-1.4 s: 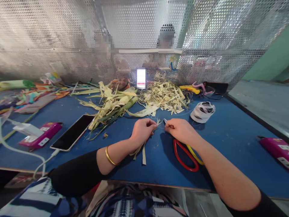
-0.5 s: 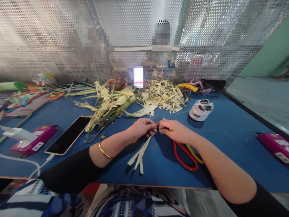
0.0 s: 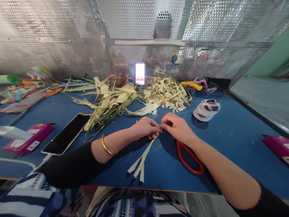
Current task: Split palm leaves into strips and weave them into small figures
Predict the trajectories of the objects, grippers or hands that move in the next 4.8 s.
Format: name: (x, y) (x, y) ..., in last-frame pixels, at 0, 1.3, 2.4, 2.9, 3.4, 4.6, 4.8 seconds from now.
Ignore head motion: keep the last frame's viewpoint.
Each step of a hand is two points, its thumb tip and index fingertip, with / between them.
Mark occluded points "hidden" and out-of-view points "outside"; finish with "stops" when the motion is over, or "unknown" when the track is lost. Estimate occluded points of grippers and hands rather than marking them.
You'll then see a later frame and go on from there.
bundle of pale green palm leaf strips: (147, 151) (148, 145) (144, 142) (147, 142) (145, 142) (146, 137) (145, 137)
left hand: (161, 131)/(160, 134) (161, 127)/(159, 127) (156, 124)/(160, 126) (157, 123)/(160, 125) (159, 123)/(158, 125) (155, 118)/(154, 120) (153, 118)/(154, 119)
right hand: (161, 125)/(163, 127) (161, 130)/(163, 134) (161, 127)/(159, 122) (160, 126)/(157, 125) (162, 125)/(158, 123) (163, 122)/(164, 127) (165, 121)/(166, 126)

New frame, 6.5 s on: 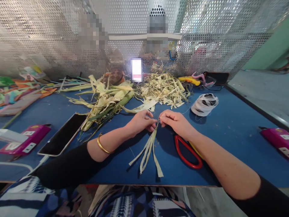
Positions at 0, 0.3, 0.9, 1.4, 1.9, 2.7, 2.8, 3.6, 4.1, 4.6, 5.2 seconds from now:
bundle of pale green palm leaf strips: (151, 141) (152, 141) (154, 143) (152, 142) (144, 140) (144, 137) (145, 138) (143, 137) (145, 139) (147, 136) (144, 139)
left hand: (157, 121)/(155, 119) (158, 121)/(158, 123) (162, 127)/(162, 127) (161, 122)/(159, 124) (161, 121)/(159, 123) (159, 123)/(158, 121) (160, 123)/(158, 121) (155, 121)/(158, 119) (156, 119)/(157, 121) (155, 117)/(155, 119) (157, 118)/(157, 121)
right hand: (161, 118)/(163, 125) (159, 118)/(161, 123) (158, 119)/(159, 123) (165, 119)/(162, 118) (159, 124)/(158, 123) (159, 123)/(162, 127) (160, 121)/(161, 124) (160, 122)/(157, 118) (158, 122)/(155, 122) (162, 117)/(163, 119) (159, 120)/(160, 123)

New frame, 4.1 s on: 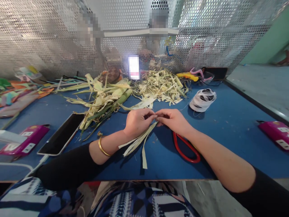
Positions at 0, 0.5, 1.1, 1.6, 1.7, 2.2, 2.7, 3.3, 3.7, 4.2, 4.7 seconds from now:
bundle of pale green palm leaf strips: (144, 136) (146, 133) (142, 136) (144, 134) (144, 132) (146, 129) (142, 134) (144, 135) (143, 131) (154, 133) (148, 126)
left hand: (154, 116)/(155, 118) (153, 114)/(153, 116) (155, 115)/(155, 118) (154, 114)/(155, 117) (152, 113)/(152, 117) (150, 109)/(149, 115) (151, 109)/(149, 116) (153, 110)/(151, 117) (149, 107)/(149, 114) (144, 99)/(145, 113) (160, 111)/(160, 115)
right hand: (156, 119)/(153, 119) (160, 113)/(160, 116) (156, 117)/(158, 119) (162, 113)/(161, 114) (164, 111)/(164, 113) (159, 114)/(162, 118) (158, 116)/(161, 120) (157, 120)/(159, 126) (153, 109)/(157, 118) (153, 110)/(157, 117) (159, 105)/(159, 114)

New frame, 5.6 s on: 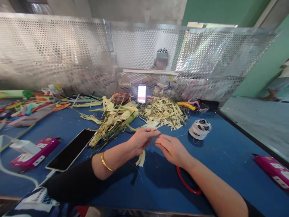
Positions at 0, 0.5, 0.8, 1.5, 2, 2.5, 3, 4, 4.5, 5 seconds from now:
bundle of pale green palm leaf strips: (144, 149) (139, 135) (141, 128) (139, 120) (144, 121) (145, 123) (143, 128) (152, 140) (161, 138) (171, 135)
scissors with red and yellow handles: (184, 171) (182, 160) (184, 155) (171, 134) (170, 137) (172, 138) (175, 134) (169, 146) (174, 149) (173, 145)
left hand: (163, 132)/(156, 135) (156, 121)/(151, 125) (157, 114)/(152, 116) (151, 111)/(149, 114) (152, 115)/(150, 120) (154, 117)/(150, 123) (155, 113)/(154, 116) (150, 121)/(154, 124) (150, 122)/(154, 123) (156, 129)/(156, 134)
right hand: (156, 145)/(154, 148) (192, 170)/(184, 156) (189, 161)/(182, 147) (176, 123)/(161, 133) (173, 124)/(157, 131) (171, 123)/(161, 133) (166, 129)/(169, 130) (168, 144)/(169, 143) (171, 141)/(170, 138) (159, 136)/(157, 133)

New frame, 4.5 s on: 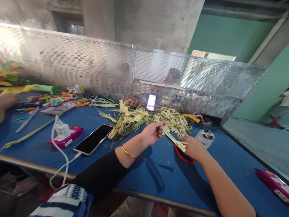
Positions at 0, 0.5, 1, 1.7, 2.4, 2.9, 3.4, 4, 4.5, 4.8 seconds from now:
bundle of pale green palm leaf strips: (172, 137) (181, 135) (169, 119) (167, 119) (164, 120) (160, 122) (157, 128) (166, 125) (163, 125) (160, 124)
left hand: (163, 123)/(167, 124) (167, 130)/(167, 134) (170, 132)/(168, 135) (169, 135)/(170, 138) (166, 130)/(168, 134) (160, 126)/(162, 127) (160, 126)/(160, 128) (166, 132)/(167, 132) (162, 128)/(163, 128) (160, 126)/(161, 125)
right hand: (179, 143)/(178, 142) (171, 134)/(168, 133) (165, 124)/(170, 132) (168, 122)/(168, 125) (168, 123)/(168, 126) (166, 126)/(166, 130) (161, 138)/(158, 140) (169, 122)/(169, 126) (168, 123)/(169, 126) (166, 125)/(167, 128)

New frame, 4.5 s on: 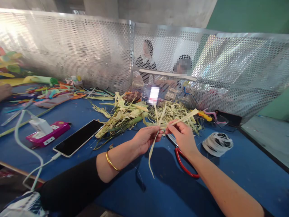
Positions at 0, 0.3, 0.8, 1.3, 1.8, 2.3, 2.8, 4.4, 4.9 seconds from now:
bundle of pale green palm leaf strips: (161, 126) (157, 124) (159, 126) (164, 133) (163, 134) (160, 130) (161, 129) (154, 130) (156, 130)
left hand: (160, 129)/(161, 130) (157, 126)/(158, 125) (160, 128)/(159, 128) (168, 137)/(168, 139) (164, 136)/(167, 139) (161, 133)/(162, 133) (163, 133)/(164, 133) (153, 125)/(155, 125) unknown
right hand: (167, 124)/(168, 127) (164, 126)/(165, 130) (162, 131)/(164, 136) (164, 126)/(165, 130) (163, 128)/(166, 133) (161, 135)/(166, 143) (167, 137)/(169, 144) (161, 136)/(156, 134) (157, 140)/(154, 137)

